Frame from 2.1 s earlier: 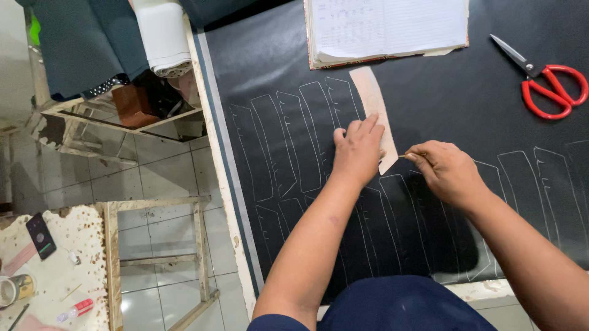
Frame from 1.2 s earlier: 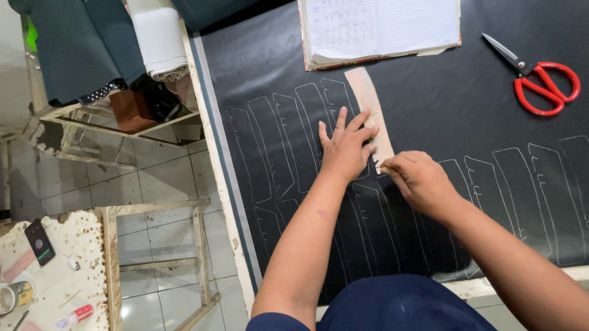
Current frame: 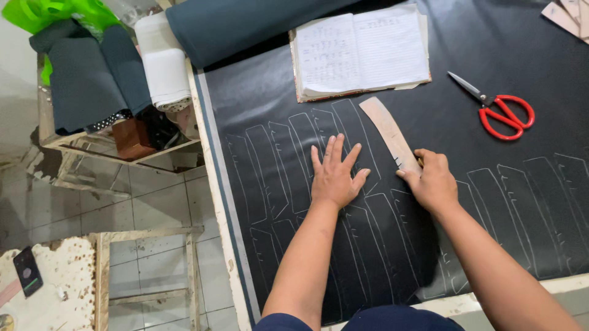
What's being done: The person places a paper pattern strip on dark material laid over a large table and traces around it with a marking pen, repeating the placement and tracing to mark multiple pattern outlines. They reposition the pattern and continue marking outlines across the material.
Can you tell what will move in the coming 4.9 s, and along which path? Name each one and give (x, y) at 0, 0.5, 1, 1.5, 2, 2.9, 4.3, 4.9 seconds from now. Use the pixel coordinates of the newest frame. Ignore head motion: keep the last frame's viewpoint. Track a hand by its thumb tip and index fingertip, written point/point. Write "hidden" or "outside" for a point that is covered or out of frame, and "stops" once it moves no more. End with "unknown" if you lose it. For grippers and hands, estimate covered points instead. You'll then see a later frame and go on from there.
beige paper pattern strip: (394, 138) (385, 140) (385, 140) (384, 141) (375, 141) (377, 144) (374, 139) (374, 139)
left hand: (367, 171)/(358, 144) (360, 174)/(350, 146) (359, 173)/(350, 147) (359, 174)/(349, 148) (365, 174)/(355, 145) (381, 178)/(369, 147) (374, 171)/(366, 144) (375, 169)/(367, 144)
right hand: (401, 172)/(419, 151) (392, 177)/(402, 154) (404, 179)/(401, 151) (400, 182)/(397, 153) (391, 183)/(389, 153) (383, 78)/(383, 63) (396, 176)/(387, 150) (395, 175)/(387, 150)

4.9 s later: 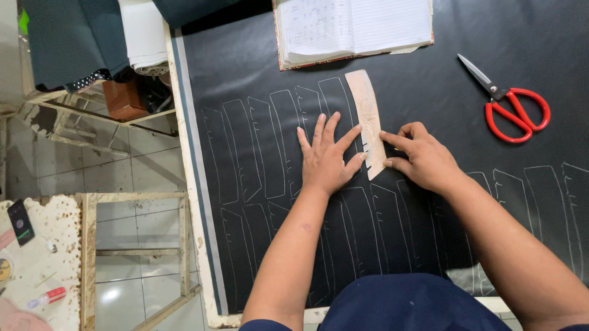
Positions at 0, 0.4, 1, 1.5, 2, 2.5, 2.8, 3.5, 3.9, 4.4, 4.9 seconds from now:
thin gold marking pen: hidden (397, 150) hidden hidden hidden (392, 122) hidden hidden hidden hidden hidden
right hand: (387, 164)/(382, 136) (387, 165)/(382, 136) (388, 164)/(383, 135) (387, 164)/(382, 134) (386, 164)/(382, 135) (394, 126)/(388, 114) (365, 156)/(369, 151) (371, 159)/(374, 156) (368, 146)/(371, 143) (366, 133)/(371, 130) (351, 102)/(358, 99)

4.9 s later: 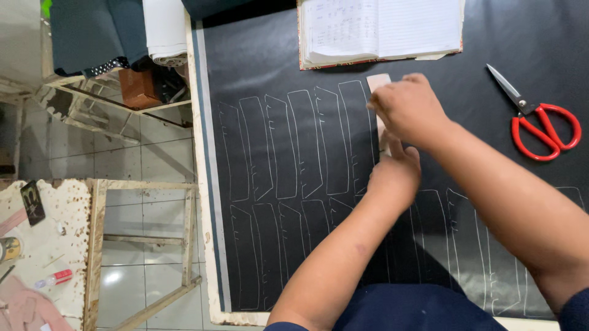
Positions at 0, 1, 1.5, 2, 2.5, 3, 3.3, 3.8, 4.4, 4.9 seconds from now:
beige paper pattern strip: (382, 129) (387, 120) (389, 125) (389, 125) (390, 126) (381, 125) (323, 117) stops
thin gold marking pen: hidden (390, 69) (408, 145) (413, 173) (394, 188) (431, 160) (430, 138) (424, 101) (424, 108) (414, 82)
left hand: (411, 159)/(399, 144) (393, 168)/(394, 147) (396, 169)/(394, 143) (394, 169)/(392, 143) (394, 168)/(392, 144) (395, 184)/(397, 156) (318, 169)/(310, 146) (296, 166)/(283, 145) (300, 167)/(291, 149) (301, 169)/(295, 154)
right hand: (371, 107)/(378, 104) (389, 63)/(394, 60) (411, 144)/(413, 140) (415, 174)/(417, 170) (396, 190)/(397, 185) (424, 169)/(420, 155) (422, 147)/(412, 140) (414, 98)/(406, 104) (406, 112)/(407, 108) (410, 96)/(399, 87)

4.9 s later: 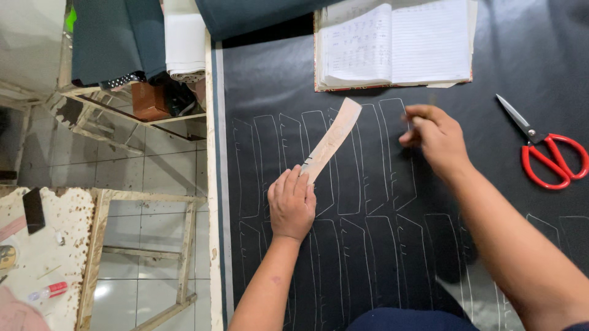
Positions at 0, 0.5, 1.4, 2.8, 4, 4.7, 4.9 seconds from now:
thin gold marking pen: (423, 109) (367, 89) (354, 88) (361, 86) (430, 103) (422, 103) (428, 104)
right hand: (419, 121)/(409, 113) (365, 101)/(367, 79) (360, 101)/(358, 64) (365, 98)/(375, 65) (419, 101)/(412, 99) (408, 102)/(402, 100) (419, 101)/(411, 98)

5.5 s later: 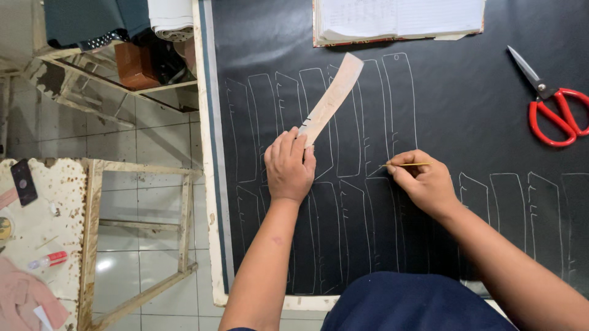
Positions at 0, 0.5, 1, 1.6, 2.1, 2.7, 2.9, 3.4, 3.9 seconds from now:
beige paper pattern strip: (330, 101) (383, 165) (373, 172) stops
thin gold marking pen: (407, 165) (386, 95) (394, 82) (401, 60) (340, 64) (315, 66) (289, 66) (285, 67) (271, 165)
left hand: (311, 149)/(303, 136) (338, 184)/(338, 170) (237, 169)/(218, 155) (239, 169)/(217, 154) (239, 169)/(217, 154) (242, 169)/(219, 153) (242, 168)/(220, 154) (236, 170)/(223, 155) (236, 171)/(224, 154)
right hand: (391, 169)/(392, 163) (371, 100)/(372, 95) (379, 83)/(382, 80) (384, 62)/(388, 62) (326, 70)/(330, 66) (302, 74)/(305, 70) (279, 75)/(279, 69) (275, 75)/(274, 70) (264, 175)/(262, 172)

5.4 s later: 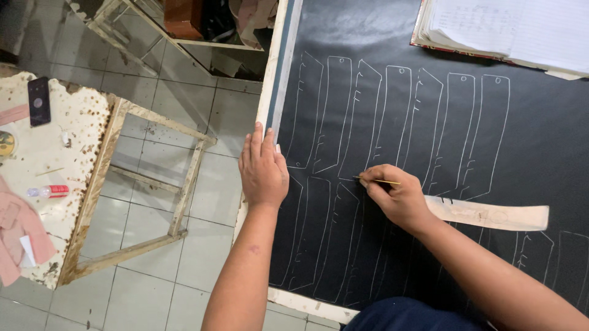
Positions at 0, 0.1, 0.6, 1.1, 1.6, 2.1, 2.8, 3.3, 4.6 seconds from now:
beige paper pattern strip: (483, 216) (483, 216) (524, 230) (545, 242) stops
thin gold marking pen: (379, 181) (379, 182) (443, 191) (439, 200) (463, 202) (495, 212) (407, 214) (344, 198) (409, 218)
left hand: (278, 149)/(269, 130) (276, 149)/(269, 131) (276, 151)/(268, 132) (275, 152)/(268, 131) (274, 151)/(268, 131) (272, 148)/(268, 129) (287, 151)/(285, 132) (299, 157)/(290, 134) (297, 160)/(289, 135)
right hand: (365, 183)/(365, 177) (367, 185)/(365, 178) (424, 190)/(427, 188) (422, 198)/(422, 193) (446, 200)/(449, 196) (478, 207)/(480, 206) (393, 209)/(397, 207) (333, 192)/(337, 189) (399, 208)/(404, 207)

